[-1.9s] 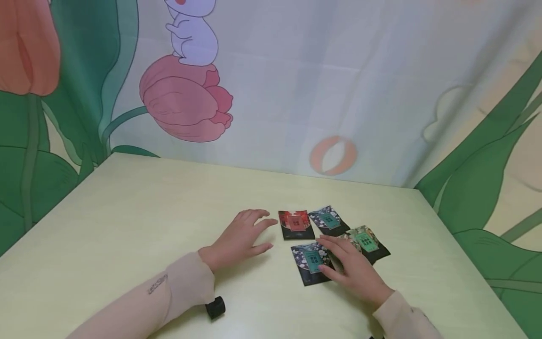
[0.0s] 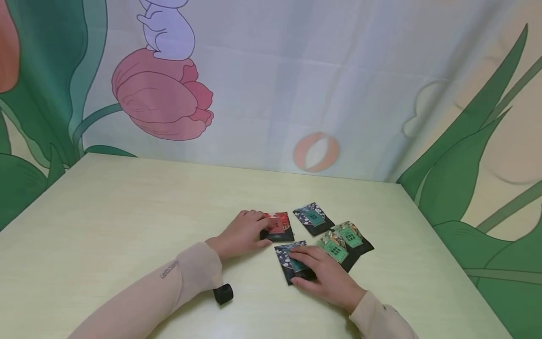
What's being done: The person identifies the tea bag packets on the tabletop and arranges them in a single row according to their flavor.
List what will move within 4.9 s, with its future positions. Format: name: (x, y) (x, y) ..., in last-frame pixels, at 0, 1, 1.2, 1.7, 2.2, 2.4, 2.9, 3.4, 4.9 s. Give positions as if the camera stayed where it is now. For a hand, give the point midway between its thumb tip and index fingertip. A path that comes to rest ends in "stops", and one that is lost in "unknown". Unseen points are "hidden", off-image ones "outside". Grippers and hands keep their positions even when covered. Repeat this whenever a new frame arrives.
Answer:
red tea bag packet: (278, 227) (263, 235) (261, 236) (258, 239) (251, 242) (249, 243) (243, 247) stops
blue floral tea bag packet: (295, 262) (295, 262) (295, 262) (294, 261) (293, 262) (294, 262) (294, 261) (285, 255) (276, 250)
left hand: (272, 228) (261, 235) (258, 236) (253, 240) (247, 244) (244, 245) (240, 250) stops

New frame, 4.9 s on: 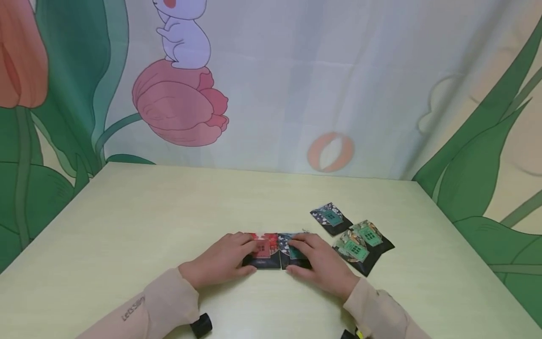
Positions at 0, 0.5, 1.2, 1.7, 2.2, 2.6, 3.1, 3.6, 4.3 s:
blue floral tea bag packet: (331, 218) (329, 219) (327, 220) (324, 224) (324, 230) (326, 235) (327, 241) stops
right hand: (287, 246) (316, 222) (319, 220) (314, 224) (315, 229) (316, 234) (317, 239) (318, 241) (340, 257)

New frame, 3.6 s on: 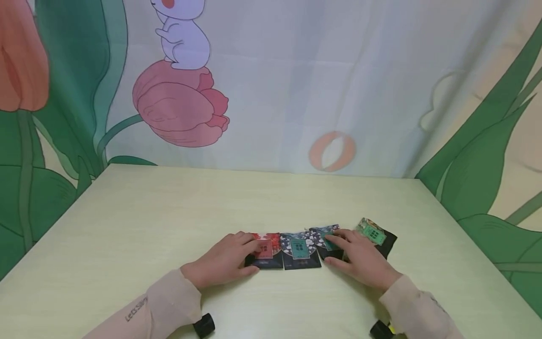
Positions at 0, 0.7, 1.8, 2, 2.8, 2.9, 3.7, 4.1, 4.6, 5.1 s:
green tea bag packet: hidden (364, 258) (365, 249) (363, 245) (360, 239) stops
green tea bag packet: (375, 237) (375, 237) (375, 237) (375, 237) (375, 237) (375, 237) (375, 237) (386, 221) (387, 223) (392, 224)
right hand: (320, 240) (342, 257) (346, 240) (348, 237) (350, 229) (350, 229) (342, 230) (351, 224) (368, 226) (374, 224)

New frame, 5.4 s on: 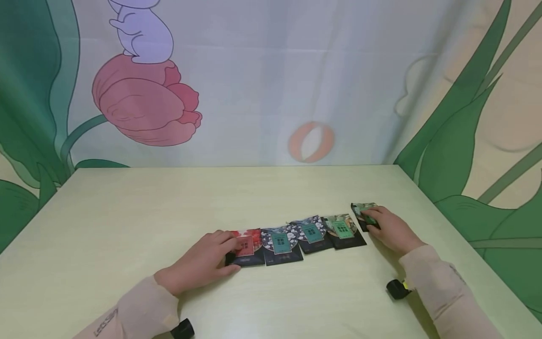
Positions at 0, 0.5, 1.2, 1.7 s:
green tea bag packet: (369, 217) (372, 220) (372, 226) (371, 228)
right hand: (357, 215) (361, 218) (360, 224) (358, 226)

